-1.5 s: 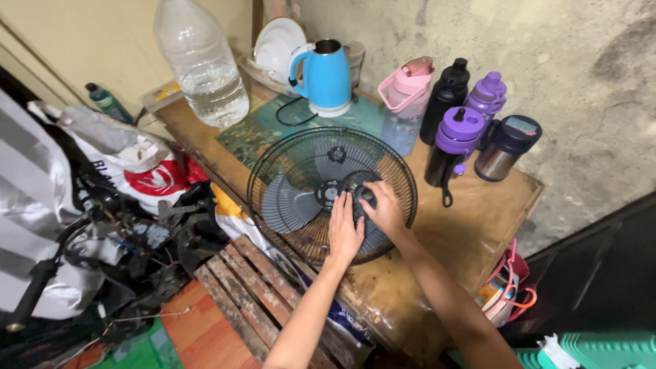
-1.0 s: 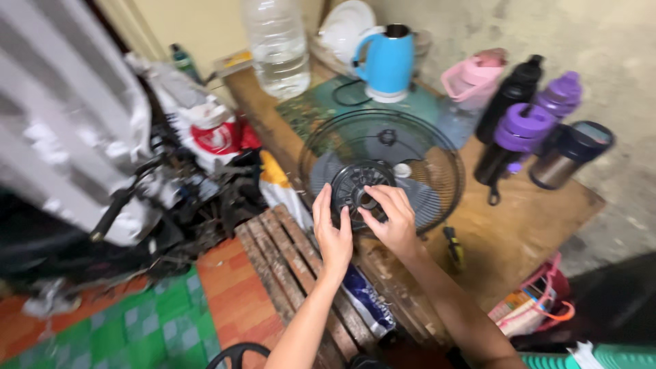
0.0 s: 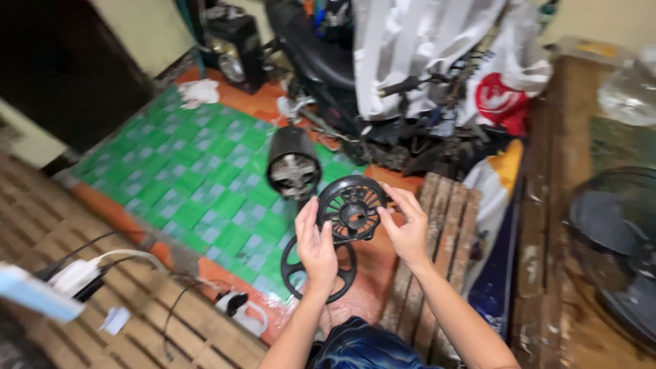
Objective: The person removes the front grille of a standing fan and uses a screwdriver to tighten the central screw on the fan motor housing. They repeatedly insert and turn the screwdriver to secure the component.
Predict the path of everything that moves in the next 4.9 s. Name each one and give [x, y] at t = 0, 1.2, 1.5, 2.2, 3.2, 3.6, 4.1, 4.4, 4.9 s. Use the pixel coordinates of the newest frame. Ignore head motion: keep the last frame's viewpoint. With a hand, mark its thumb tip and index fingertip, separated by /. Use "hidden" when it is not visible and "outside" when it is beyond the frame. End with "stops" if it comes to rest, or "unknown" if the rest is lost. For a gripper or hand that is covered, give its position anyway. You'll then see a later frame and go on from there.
round black vented motor cover: [353, 209] [293, 178] [293, 174] [292, 175] [293, 165] stops
left hand: [329, 224]/[316, 201] [272, 188]/[260, 173] [271, 181]/[262, 168] [270, 181]/[261, 169] [271, 169]/[263, 158] stops
right hand: [380, 210]/[384, 186] [314, 174]/[314, 156] [314, 169]/[316, 153] [314, 168]/[315, 152] [315, 158]/[314, 141] stops

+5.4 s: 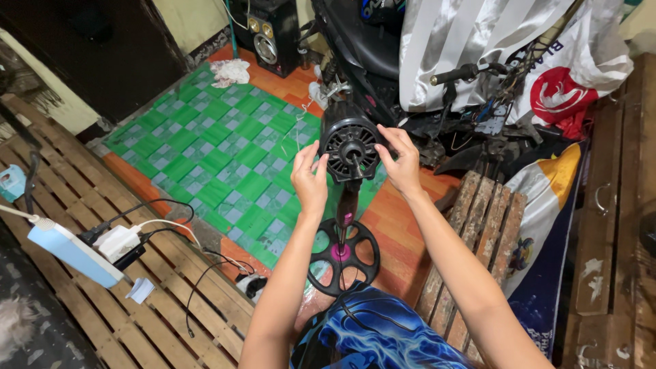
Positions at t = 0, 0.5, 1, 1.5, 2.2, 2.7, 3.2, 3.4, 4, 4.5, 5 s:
left hand: [326, 155]/[317, 140] [326, 156]/[318, 140] [329, 155]/[319, 141] [324, 159]/[318, 149] [335, 184]/[329, 175] [334, 182]/[329, 175] [325, 159]/[315, 148] [326, 159]/[317, 150] stops
right hand: [376, 147]/[379, 126] [377, 148]/[379, 127] [380, 147]/[383, 127] [378, 175]/[380, 157] [373, 175]/[371, 167] [374, 175]/[373, 169] [381, 167]/[381, 152] [380, 153]/[381, 136] [381, 150]/[383, 136] stops

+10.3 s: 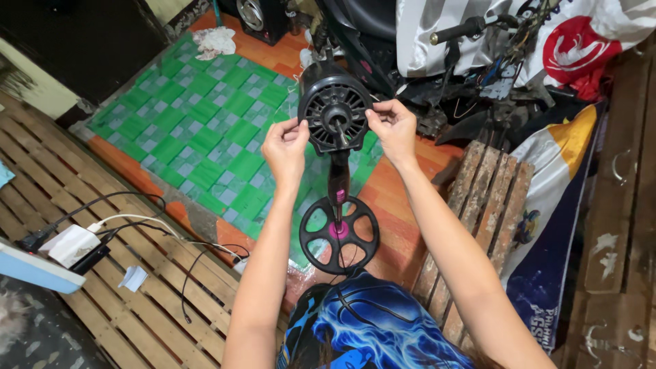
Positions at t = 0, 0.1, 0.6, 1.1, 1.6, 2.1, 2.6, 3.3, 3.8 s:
round black vented motor cover: [336, 114] [337, 115] [335, 115] [335, 118] [334, 120] [338, 120] [337, 118] [340, 112] [339, 100]
black standing fan body with motor: [339, 166] [339, 167] [337, 164] [335, 167] [332, 169] [335, 168] [334, 166] [336, 161] [337, 151]
left hand: [305, 123]/[298, 121] [305, 123]/[299, 121] [304, 125]/[298, 119] [306, 127]/[301, 120] [306, 133]/[301, 100] [309, 131]/[304, 101] [306, 133]/[318, 89] [310, 123]/[319, 81] [307, 108]/[317, 65]
right hand: [369, 113]/[373, 109] [369, 114]/[374, 109] [368, 114]/[374, 108] [371, 117]/[378, 112] [369, 120]/[372, 101] [375, 119]/[375, 103] [374, 116]/[373, 100] [376, 109]/[376, 98] [375, 98]/[376, 87]

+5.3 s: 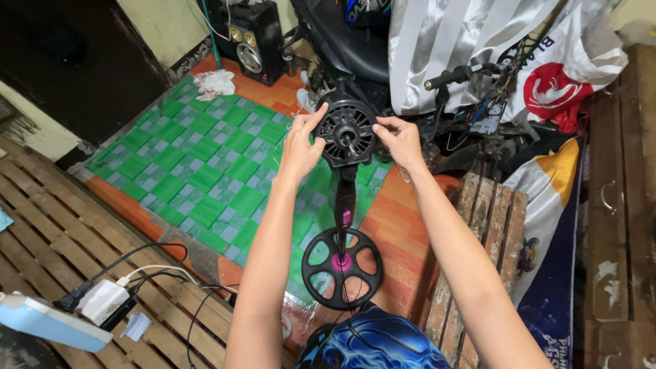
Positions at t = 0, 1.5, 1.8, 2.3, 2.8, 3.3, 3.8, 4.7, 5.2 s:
round black vented motor cover: [346, 132] [349, 186] [350, 186] stops
black standing fan body with motor: [346, 184] [345, 228] [346, 228] [382, 256] stops
left hand: [319, 140]/[326, 105] [337, 187]/[329, 162] [339, 187]/[327, 161] [329, 188]/[310, 165] [408, 296]/[417, 287] outside outside outside outside
right hand: [375, 128]/[375, 121] [378, 183]/[378, 169] [380, 185]/[381, 169] [393, 187]/[393, 172] [510, 270]/[509, 258] outside outside outside outside

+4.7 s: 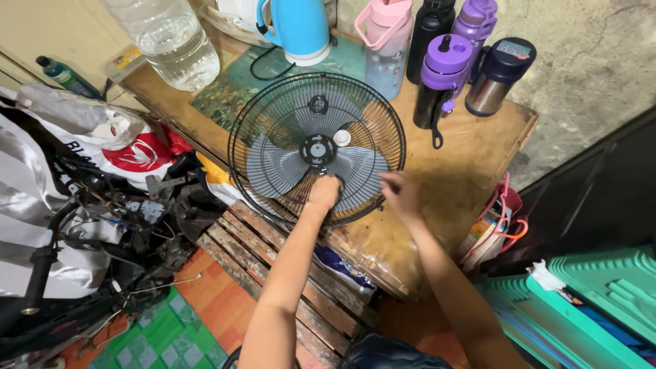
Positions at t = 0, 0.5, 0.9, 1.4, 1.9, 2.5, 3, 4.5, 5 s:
yellow and black screwdriver: [404, 204] [406, 193] [409, 195] [425, 233] outside outside outside outside outside
left hand: [337, 187]/[340, 188] [340, 190]/[341, 190] [340, 189]/[340, 184] [289, 254]/[294, 246] outside outside outside outside outside
right hand: [383, 183]/[381, 176] [408, 198]/[408, 191] [407, 205]/[412, 186] [443, 264]/[440, 235] outside outside outside outside outside

